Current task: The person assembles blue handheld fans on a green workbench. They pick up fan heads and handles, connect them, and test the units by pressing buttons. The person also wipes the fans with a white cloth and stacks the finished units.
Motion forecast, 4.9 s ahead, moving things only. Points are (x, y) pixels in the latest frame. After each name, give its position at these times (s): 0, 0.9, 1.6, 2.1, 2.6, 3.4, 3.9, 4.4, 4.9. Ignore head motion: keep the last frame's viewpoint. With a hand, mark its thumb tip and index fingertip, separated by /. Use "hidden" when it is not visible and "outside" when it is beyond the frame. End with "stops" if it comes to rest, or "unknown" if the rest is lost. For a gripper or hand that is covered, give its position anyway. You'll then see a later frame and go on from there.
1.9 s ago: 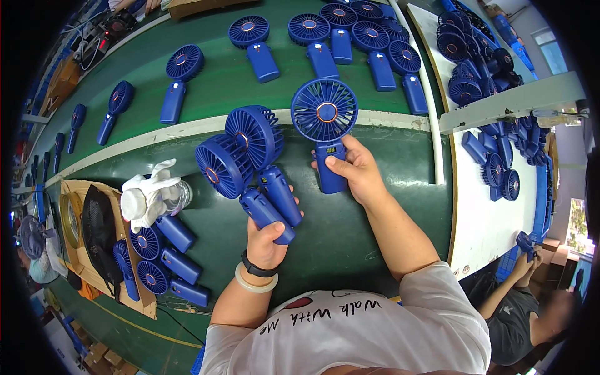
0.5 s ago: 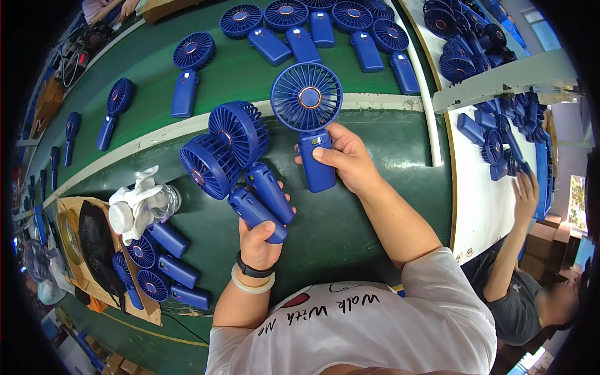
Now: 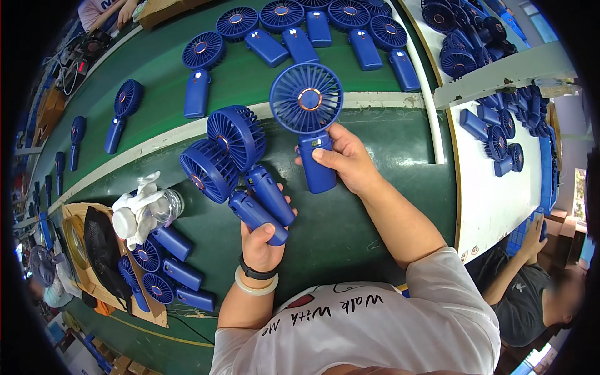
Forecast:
blue handheld fan: (310, 120) (308, 121) outside outside stops
pair of blue handheld fans: (236, 171) (237, 169) (241, 173) (233, 174) (232, 175) (232, 175) (232, 179) (239, 183) (235, 178)
blue handheld fan: (200, 67) (200, 67) (200, 67) (185, 74) (247, 125) (267, 124) (265, 128) (287, 139) (282, 134)
left hand: (270, 226)/(260, 186) (272, 224)/(261, 186) (303, 224)/(275, 177) (292, 225)/(273, 182) (281, 227)/(267, 180) (277, 229)/(266, 182) (276, 232)/(265, 183) (278, 238)/(273, 189) (283, 233)/(271, 185)
right hand: (312, 153)/(305, 128) (309, 153)/(302, 129) outside (245, 74)/(247, 73) (357, 109)/(297, 129) (330, 135)/(300, 124) (342, 121)/(301, 126) (304, 153)/(300, 126) (304, 152)/(298, 129)

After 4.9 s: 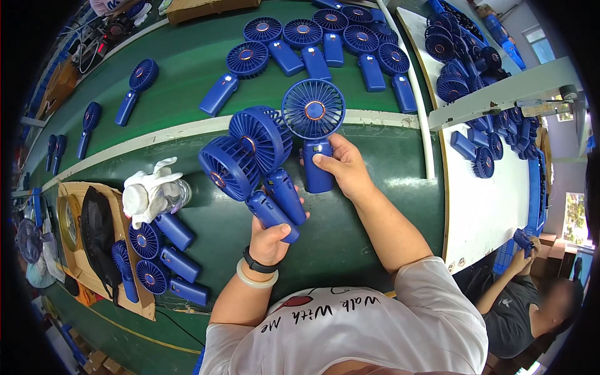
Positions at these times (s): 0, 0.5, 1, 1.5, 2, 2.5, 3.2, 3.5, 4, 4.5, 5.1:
pair of blue handheld fans: (256, 169) (258, 182) (437, 234) (491, 210) (506, 174) hidden hidden hidden hidden hidden hidden
blue handheld fan: (315, 128) (312, 134) (415, 199) (479, 189) hidden hidden hidden hidden hidden hidden hidden
blue handheld fan: (236, 73) (236, 73) (236, 73) (269, 63) (283, 140) (245, 146) (229, 145) (230, 152) (241, 147) (250, 139) (265, 143)
blue handheld fan: (272, 41) (272, 41) (272, 41) (272, 41) (272, 41) (272, 41) (273, 62) (321, 108) (316, 111) (314, 113) (321, 119)
left hand: (289, 227)/(280, 185) (306, 230)/(287, 178) (362, 259)/(377, 219) (259, 94)/(259, 89) (273, 174)/(295, 155) (287, 174)/(281, 156) (283, 174)/(277, 153) (283, 174)/(276, 151) (277, 176)/(270, 156) (295, 183)/(263, 157) (301, 197)/(288, 170)
right hand: (314, 157)/(310, 137) (306, 165)/(304, 137) (422, 260)/(406, 210) (494, 207)/(482, 193) (463, 169)/(470, 159) (317, 107)/(314, 94) (286, 86)/(285, 75) (344, 157)/(318, 125) (345, 148)/(310, 125) (336, 134)/(315, 128) (318, 149)/(313, 128)

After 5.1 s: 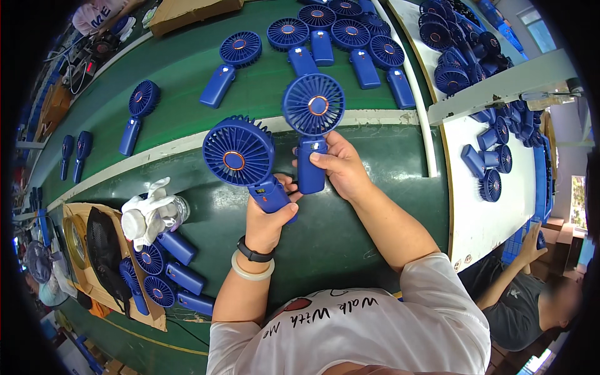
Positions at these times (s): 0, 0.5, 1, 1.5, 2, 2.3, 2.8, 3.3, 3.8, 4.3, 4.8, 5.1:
blue handheld fan: (247, 165) (252, 168) (237, 174) (243, 172) (232, 174) (233, 173) (230, 175) (234, 175) (239, 176) (262, 191) (381, 140) (400, 149)
blue handheld fan: (312, 124) (313, 127) (273, 140) (261, 140) (257, 145) (257, 147) (254, 144) (258, 145) (263, 145) (276, 143) (413, 166) (425, 173)
blue handheld fan: (293, 44) (293, 44) (293, 44) (295, 44) (315, 108) (318, 109) (314, 122) (318, 122) (318, 121) (294, 103) (445, 190) (456, 197)
blue handheld fan: (139, 112) (139, 112) (139, 112) (139, 112) (139, 112) (139, 112) (139, 112) (139, 112) (139, 112) (139, 112) (139, 112) (241, 68)
left hand: (297, 207)/(283, 179) (300, 210)/(283, 173) (288, 218)/(273, 164) (291, 211)/(273, 167) (281, 215)/(273, 171) (280, 215)/(272, 170) (279, 214)/(258, 166) (285, 215)/(269, 170) (293, 217)/(273, 169) (309, 221)/(299, 186) (284, 145)/(261, 109) (230, 100)/(211, 82)
right hand: (312, 157)/(306, 134) (311, 158)/(307, 136) (290, 193)/(280, 150) (297, 82)/(312, 56) (342, 161)/(313, 130) (351, 124)/(313, 131) (317, 151)/(311, 134) (317, 152)/(310, 133) (318, 151)/(312, 132) (304, 184)/(295, 139) (451, 203)/(388, 161) (457, 202)/(405, 171)

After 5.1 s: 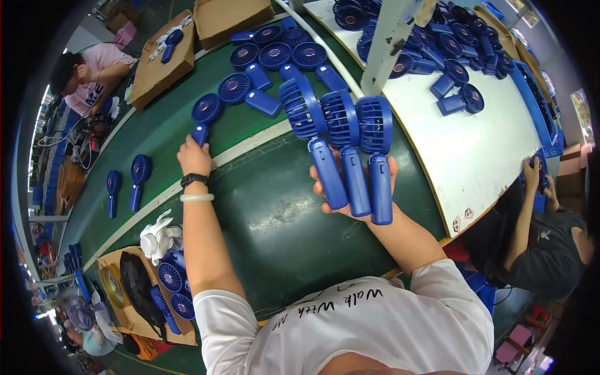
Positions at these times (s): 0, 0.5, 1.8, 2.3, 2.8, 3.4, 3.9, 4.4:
blue handheld fan: (311, 131) (479, 144) hidden hidden hidden hidden hidden hidden
blue handheld fan: (346, 141) (466, 132) hidden hidden hidden hidden hidden hidden
blue handheld fan: (377, 148) (468, 118) hidden hidden hidden hidden hidden hidden
blue handheld fan: (204, 117) (235, 159) (206, 177) (205, 200) (204, 197) (205, 199) (206, 197) (159, 254)
left hand: (206, 144)/(188, 134) (236, 193)/(260, 178) (282, 196)/(250, 172) (285, 196)/(249, 182) (282, 195)/(248, 181) (283, 197)/(251, 183) (283, 197)/(248, 181) (212, 239)/(207, 215)
right hand: (397, 154)/(325, 146) (481, 139)/(470, 131) (274, 196)/(268, 187) (269, 201)/(267, 195) (272, 199)/(274, 190) (272, 202)/(265, 196) (272, 187)/(278, 185) (225, 215)/(216, 194)

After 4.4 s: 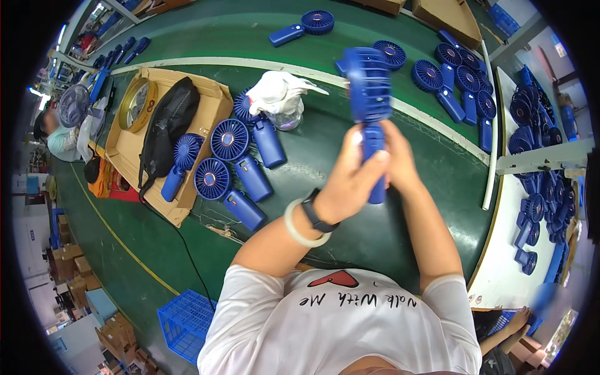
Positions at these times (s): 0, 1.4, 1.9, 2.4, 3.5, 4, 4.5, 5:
blue handheld fan: (370, 111) (239, 162) (242, 145) (253, 166) (260, 127) (263, 130) (270, 134) (408, 121)
clear bottle wrapped with white cloth: (279, 100) (345, 161) (338, 176) (332, 164) (353, 153) (347, 152) (309, 94) (301, 105)
left hand: (380, 152)/(379, 128) (273, 177)/(273, 146) (255, 168)/(268, 140) (285, 164)/(273, 143) (283, 154)/(275, 133) (266, 151)/(279, 134) (282, 182)/(287, 142) (419, 165)/(415, 132)
right hand: (364, 140)/(366, 117) (324, 164)/(317, 148) (325, 198)/(329, 161) (326, 165)/(322, 156) (319, 159)/(320, 146) (341, 156)/(339, 138) (285, 121)/(302, 79) (404, 149)/(413, 128)

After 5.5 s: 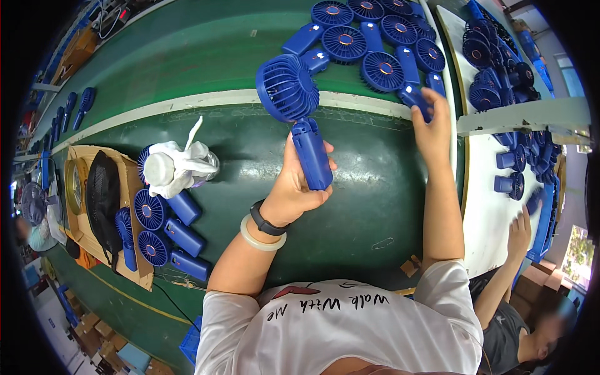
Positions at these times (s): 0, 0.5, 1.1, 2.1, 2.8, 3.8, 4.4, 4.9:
blue handheld fan: (296, 112) (298, 109) (305, 111) (298, 110) (302, 112) (368, 129) (417, 141) (417, 151)
blue handheld fan: (394, 81) (387, 95) (370, 171) stops
blue handheld fan: (336, 49) (336, 49) (336, 49) (336, 49) (336, 49) (336, 49) (326, 46) (314, 90)
left hand: (328, 196)/(310, 127) (279, 140)/(311, 135) (325, 181)/(307, 120) (328, 182)/(298, 125) (331, 181)/(298, 126) (356, 204)/(339, 143) (302, 73)/(297, 48) (304, 140)/(336, 125)
right hand: (416, 107)/(425, 91) (394, 122)/(408, 98) (389, 181)/(389, 161) (330, 175)/(317, 132) (328, 179)/(317, 134) (355, 166)/(352, 139) (400, 172)/(400, 144) (399, 181)/(402, 152)

